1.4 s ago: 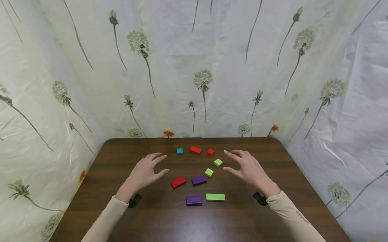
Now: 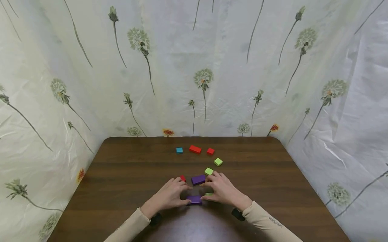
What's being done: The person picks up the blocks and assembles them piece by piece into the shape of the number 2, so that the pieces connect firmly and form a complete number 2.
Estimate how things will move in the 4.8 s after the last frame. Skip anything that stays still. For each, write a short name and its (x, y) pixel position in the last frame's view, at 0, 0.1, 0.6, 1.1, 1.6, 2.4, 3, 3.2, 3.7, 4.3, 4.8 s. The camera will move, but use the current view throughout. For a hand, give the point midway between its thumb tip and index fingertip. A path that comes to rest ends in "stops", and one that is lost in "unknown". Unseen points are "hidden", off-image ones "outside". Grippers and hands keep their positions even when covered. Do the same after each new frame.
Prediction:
left hand: (199, 193) (199, 193) (197, 196) (196, 197) (196, 198) (194, 199) (191, 200) (192, 200) (191, 201) (192, 199) (195, 200)
right hand: (208, 190) (208, 190) (208, 195) (208, 196) (207, 197) (205, 198) stops

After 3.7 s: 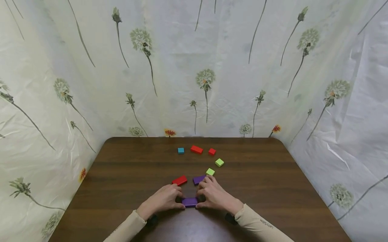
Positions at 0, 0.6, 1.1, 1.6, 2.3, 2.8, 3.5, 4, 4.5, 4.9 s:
right hand: (204, 199) (203, 199) (205, 198) (214, 189) (226, 186) (226, 193) (225, 194) stops

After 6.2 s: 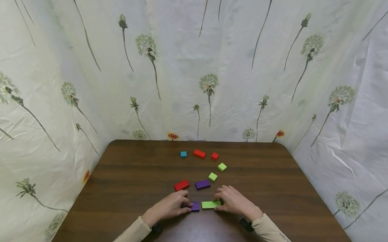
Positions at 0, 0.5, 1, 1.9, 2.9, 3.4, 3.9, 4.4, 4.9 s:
left hand: (199, 206) (199, 206) (199, 206) (199, 206) (199, 206) (201, 205) (197, 197) (188, 190) (182, 184)
right hand: (221, 203) (220, 204) (219, 205) (218, 205) (216, 205) (216, 203) (217, 198) (222, 189) (224, 184)

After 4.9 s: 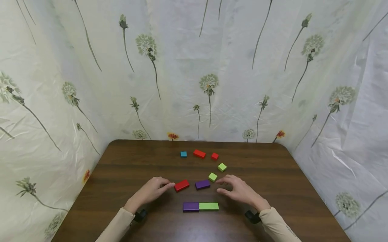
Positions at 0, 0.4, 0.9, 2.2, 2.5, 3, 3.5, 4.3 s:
left hand: (182, 184) (180, 182) (177, 178) (176, 173) (177, 174) (181, 177) (186, 181) (188, 183)
right hand: (224, 185) (223, 182) (222, 176) (205, 168) (200, 169) (197, 172) (194, 178) (194, 181)

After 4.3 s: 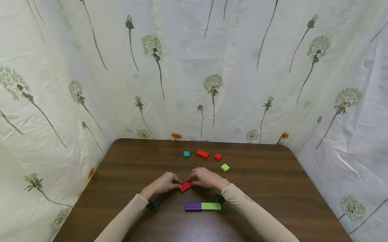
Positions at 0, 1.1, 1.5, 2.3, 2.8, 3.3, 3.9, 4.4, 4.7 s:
red rectangular block: (186, 186) (192, 190) (192, 193) stops
left hand: (190, 183) (196, 189) (196, 190) (196, 192) (195, 193) (195, 193) (196, 188) stops
right hand: (197, 180) (202, 183) (202, 184) (203, 188) (202, 188) (202, 189) (201, 187) (205, 180) (207, 179)

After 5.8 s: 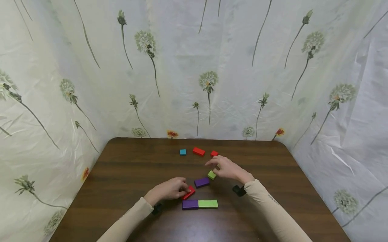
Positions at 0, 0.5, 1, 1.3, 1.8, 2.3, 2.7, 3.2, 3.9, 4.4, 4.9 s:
right hand: (217, 165) (217, 166) (216, 171) (215, 173) (213, 179) (213, 180) (212, 179) (213, 178) (210, 178) stops

